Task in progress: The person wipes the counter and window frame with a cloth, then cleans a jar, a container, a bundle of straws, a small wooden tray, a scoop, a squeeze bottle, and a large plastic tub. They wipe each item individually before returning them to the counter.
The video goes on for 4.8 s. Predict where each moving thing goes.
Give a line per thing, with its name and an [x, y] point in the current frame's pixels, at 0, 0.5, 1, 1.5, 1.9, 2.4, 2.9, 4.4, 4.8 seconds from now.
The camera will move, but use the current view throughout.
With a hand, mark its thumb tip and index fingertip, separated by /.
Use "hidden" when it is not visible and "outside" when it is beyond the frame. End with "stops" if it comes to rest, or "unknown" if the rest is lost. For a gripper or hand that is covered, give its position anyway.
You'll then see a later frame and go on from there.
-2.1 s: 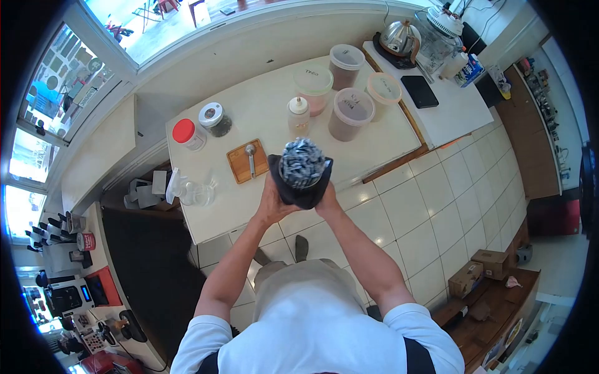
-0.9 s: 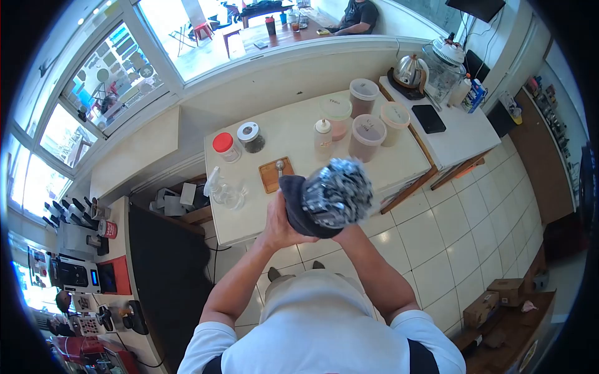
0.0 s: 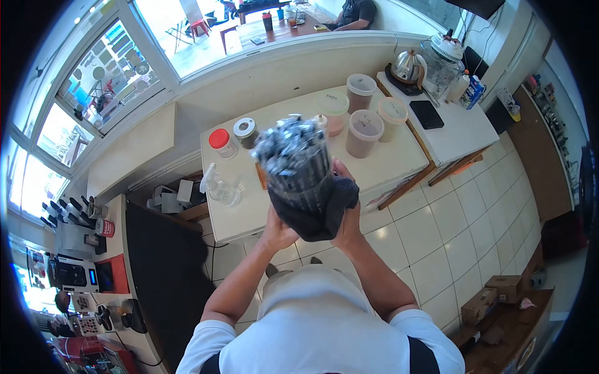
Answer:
clear jar of wrapped straws: [298, 166] [325, 172] [353, 179] [357, 196] [347, 178] [344, 175] [336, 160] [310, 157] [311, 164]
black cloth: [316, 219] [314, 221] [315, 203] [318, 204] [314, 209] [319, 213] [328, 212] [318, 185] [327, 206]
left hand: [314, 228]/[287, 183] [310, 220]/[295, 185] [331, 227]/[303, 169] [300, 183]/[311, 165] [294, 185]/[308, 178] [301, 187]/[309, 179] [328, 212]/[299, 164] [311, 183]/[290, 158] [316, 201]/[304, 193]
right hand: [339, 201]/[340, 165] [343, 196]/[341, 180] [348, 192]/[343, 177] [361, 190]/[339, 172] [355, 182]/[341, 173] [354, 183]/[340, 174] [322, 199]/[339, 177] [329, 160]/[329, 154] [335, 172]/[340, 172]

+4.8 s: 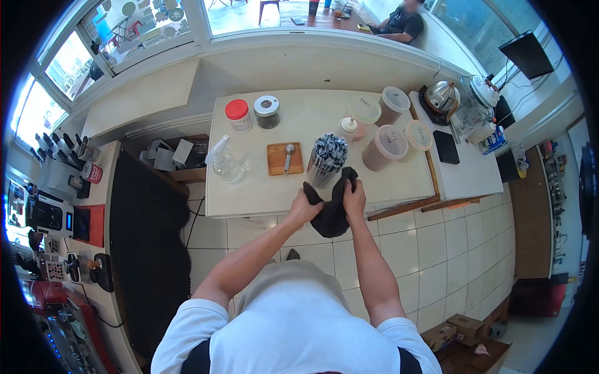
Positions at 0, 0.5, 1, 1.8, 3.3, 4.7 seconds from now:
black cloth: [332, 211] [342, 232] [353, 180] [297, 152] stops
jar with red lid: [239, 115] [239, 115] [239, 115] [239, 115] [97, 117] [79, 124]
white-lidded jar with dark contents: [267, 112] [267, 112] [267, 112] [267, 112] [242, 83] [87, 107]
left hand: [322, 204]/[311, 190] [333, 214]/[340, 214] [270, 235]/[278, 236] [190, 180]/[193, 179] [105, 113]/[94, 116] [83, 120]/[72, 131]
right hand: [349, 180]/[353, 180] [349, 221]/[350, 215] [358, 188]/[377, 176] [288, 202]/[304, 200] [235, 86]/[254, 65] [87, 112]/[85, 98]

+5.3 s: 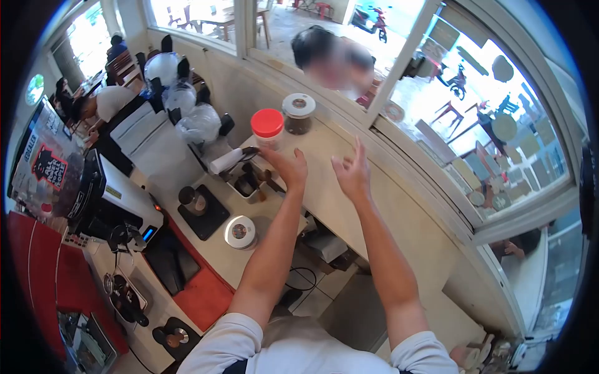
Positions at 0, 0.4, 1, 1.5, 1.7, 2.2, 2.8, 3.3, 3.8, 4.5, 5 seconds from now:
clear jar of wrapped straws: outside outside outside outside outside [459, 241] [334, 125] [330, 112] [335, 121] stops
left hand: [297, 149]/[257, 147] [396, 212]/[377, 185] [454, 345]/[462, 331] [430, 351]/[440, 339] [422, 343]/[432, 332] [412, 281]/[419, 254] [331, 161]/[314, 141] [332, 149]/[312, 129] [342, 155]/[316, 143] [442, 349]/[450, 334] outside/[443, 373]
right hand: [332, 160]/[358, 137] [388, 316]/[396, 292] outside outside outside [438, 256]/[459, 239] [315, 134]/[348, 121] [339, 190]/[366, 166] [412, 369]/[417, 355] [421, 368]/[421, 371] [421, 370]/[423, 371]

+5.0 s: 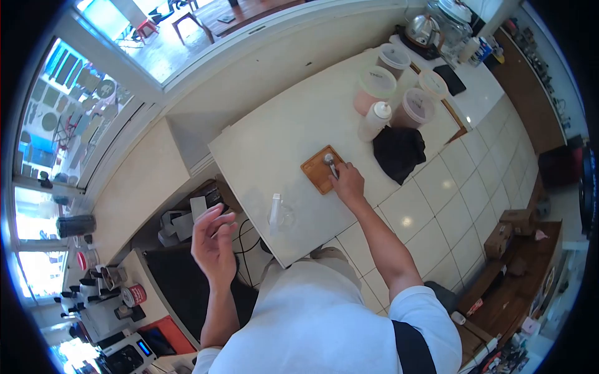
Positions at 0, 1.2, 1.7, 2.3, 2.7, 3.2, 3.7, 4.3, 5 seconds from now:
black cloth: [399, 152] [407, 184] [405, 203] [327, 169] [345, 171] [346, 212] [359, 234] [277, 320] [240, 348]
small wooden tray: [324, 169] [324, 169] [324, 169] [327, 178] [329, 183] [327, 223] [343, 239] [287, 332] [246, 349]
metal scoop: [331, 164] [332, 166] [336, 164] [327, 229] [310, 258] [282, 321] [285, 313] [259, 339] [226, 366]
left hand: [224, 225]/[218, 210] [345, 196]/[337, 196] [341, 173]/[332, 179] [334, 242]/[331, 250] [319, 270]/[315, 277] [296, 327]/[297, 329] [298, 316]/[298, 314] [274, 339]/[277, 336] [232, 363]/[244, 363]
right hand: [332, 176]/[337, 172] [420, 187]/[410, 181] [424, 199]/[414, 192] [312, 162]/[335, 141] [333, 165]/[347, 150] [318, 214]/[342, 188] [350, 227]/[370, 216] [272, 318]/[276, 301] [224, 344]/[229, 328]

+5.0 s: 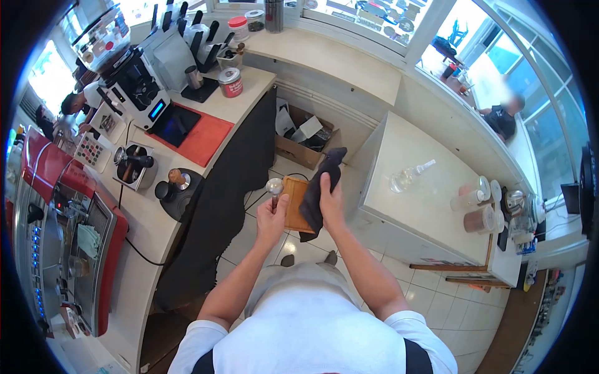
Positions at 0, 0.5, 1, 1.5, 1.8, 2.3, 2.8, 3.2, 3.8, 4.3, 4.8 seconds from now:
black cloth: [321, 192] [297, 186] [294, 162] [282, 196] [320, 207] [307, 149] [323, 120] [331, 118] [334, 93] [319, 105] [339, 112]
small wooden tray: [299, 205] [283, 216] [257, 193] [259, 206] [252, 199] [282, 145] [306, 104] [316, 122] [320, 71] [311, 72] [273, 42]
metal scoop: [274, 190] [267, 181] [222, 184] [226, 196] [217, 194] [269, 147] [289, 102] [301, 87] [303, 72] [288, 68] [259, 35]
left hand: [285, 195]/[284, 210] [276, 193]/[279, 202] [236, 190]/[243, 198] [238, 198]/[249, 204] [229, 197]/[239, 204] [284, 153]/[283, 158] [303, 104]/[301, 112] [310, 93]/[305, 105] [304, 69]/[302, 76] [294, 67]/[293, 78] [262, 36]/[259, 43]
right hand: [322, 173]/[322, 176] [295, 178]/[300, 177] [315, 159]/[306, 154] [287, 213]/[287, 191] [322, 173]/[334, 182] [293, 151]/[299, 151] [321, 91]/[320, 91] [327, 92]/[325, 104] [338, 64]/[332, 73] [325, 78]/[322, 89] [355, 93]/[348, 103]

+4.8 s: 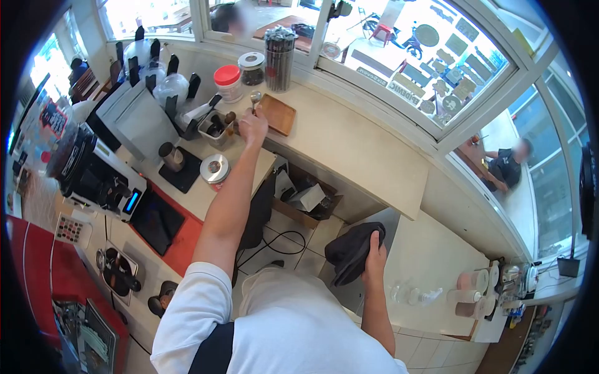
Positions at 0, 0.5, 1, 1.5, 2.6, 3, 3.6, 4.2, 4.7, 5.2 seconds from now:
black cloth: [354, 251] [356, 245] [350, 240] [350, 247] [343, 245] [343, 244] [343, 252] [388, 314] [410, 367] outside
small wooden tray: [274, 114] [279, 114] [275, 114] [268, 111] [259, 107] stops
metal scoop: [256, 100] [281, 104] [286, 116] [278, 112] [264, 103] [262, 102] [262, 102] [262, 102] [262, 102] hidden
left hand: [259, 106]/[255, 115] [277, 119]/[273, 117] [288, 119]/[278, 119] [283, 128]/[276, 126] [268, 119]/[260, 108] [267, 118]/[261, 113] [272, 116]/[261, 109] [396, 303]/[398, 298] [441, 339]/[444, 334] [469, 308]/[474, 292]
right hand: [378, 231]/[366, 232] [382, 228]/[372, 228] [373, 222]/[366, 221] [374, 230]/[366, 229] [364, 226]/[358, 225] [365, 227]/[359, 224] [365, 239]/[358, 236] [398, 307]/[399, 302] [420, 370]/[417, 366] outside

